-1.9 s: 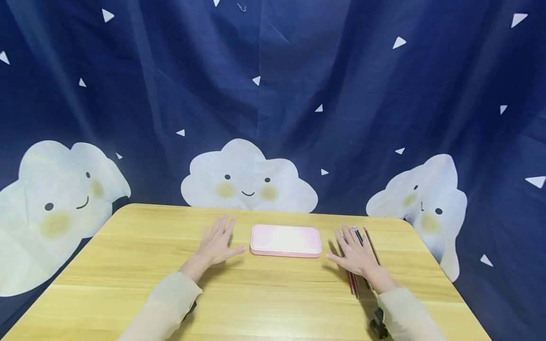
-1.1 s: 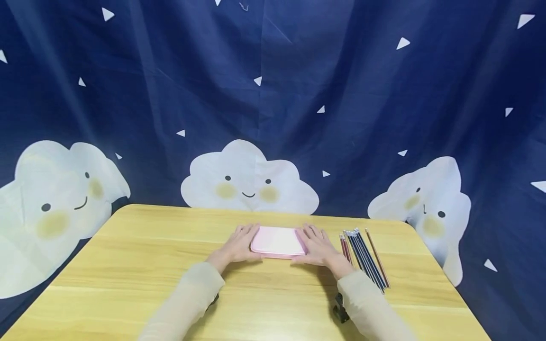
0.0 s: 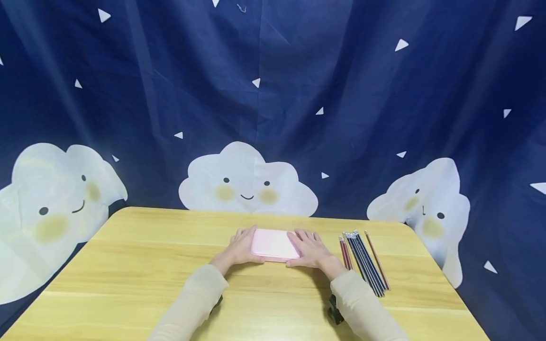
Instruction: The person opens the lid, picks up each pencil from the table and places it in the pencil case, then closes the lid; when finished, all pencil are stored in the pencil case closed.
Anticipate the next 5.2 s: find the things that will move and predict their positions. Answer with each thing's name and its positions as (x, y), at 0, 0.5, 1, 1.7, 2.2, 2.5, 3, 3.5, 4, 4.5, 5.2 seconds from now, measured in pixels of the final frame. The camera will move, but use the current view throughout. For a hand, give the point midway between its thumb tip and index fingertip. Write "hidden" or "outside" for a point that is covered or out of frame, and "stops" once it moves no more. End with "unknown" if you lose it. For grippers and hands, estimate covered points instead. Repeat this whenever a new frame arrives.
right hand: (285, 249) (286, 251) (289, 248) (290, 247) (290, 246) (291, 246) (293, 244) (293, 246) (297, 234) (308, 221) (314, 237)

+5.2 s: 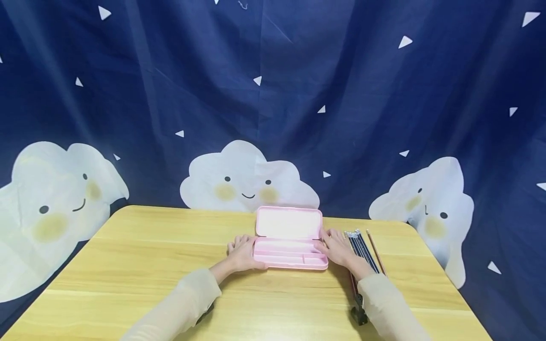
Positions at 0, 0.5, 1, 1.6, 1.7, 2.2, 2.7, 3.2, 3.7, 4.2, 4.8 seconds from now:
right hand: (316, 237) (317, 243) (316, 242) (317, 242) (320, 241) (339, 243) (366, 244) (376, 251) (376, 255) (377, 257) (376, 252)

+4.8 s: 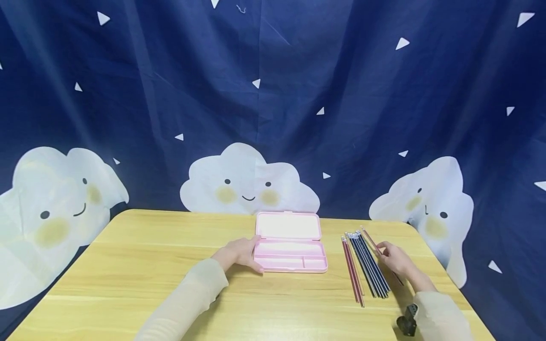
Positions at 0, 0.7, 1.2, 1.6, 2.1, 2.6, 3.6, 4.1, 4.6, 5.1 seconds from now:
red pencil: (381, 255) (352, 243) (337, 244) (317, 246) (294, 250) (288, 251) hidden hidden hidden hidden
right hand: (377, 253) (352, 245) (331, 245) (313, 248) (296, 251) (289, 253) (296, 249) (311, 247) (334, 249) (352, 252)

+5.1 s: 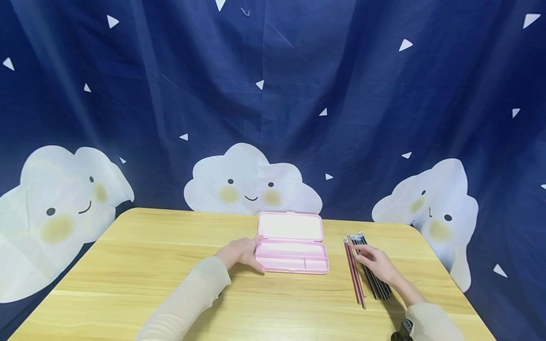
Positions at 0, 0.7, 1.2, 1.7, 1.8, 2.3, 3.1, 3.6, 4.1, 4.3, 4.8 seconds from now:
dark blue striped pencil: hidden (376, 263) (376, 263) (378, 262) (377, 262) (379, 256) (351, 246) (334, 247) (307, 247) (300, 248) (291, 249)
right hand: (354, 253) (371, 258) (375, 260) (378, 260) (378, 260) (380, 255) (350, 248) (331, 250) (310, 249) (304, 251) (292, 251)

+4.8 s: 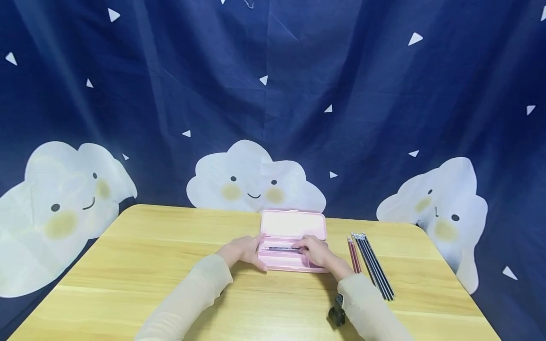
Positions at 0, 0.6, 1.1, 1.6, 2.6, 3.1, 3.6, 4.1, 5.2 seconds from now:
dark blue striped pencil: hidden hidden hidden hidden hidden (378, 263) (380, 263) (382, 260) (349, 243)
right hand: (295, 250) (295, 252) (296, 248) (310, 247) (360, 251) (373, 256) (379, 261) (382, 260) (348, 246)

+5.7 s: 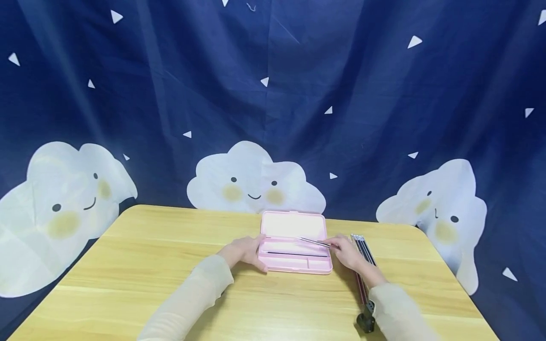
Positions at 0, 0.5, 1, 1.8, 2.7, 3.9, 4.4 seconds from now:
dark blue striped pencil: (326, 244) (304, 246) (293, 250) stops
right hand: (326, 246) (304, 248) (293, 251) (298, 247) (343, 245) (378, 263) (380, 265)

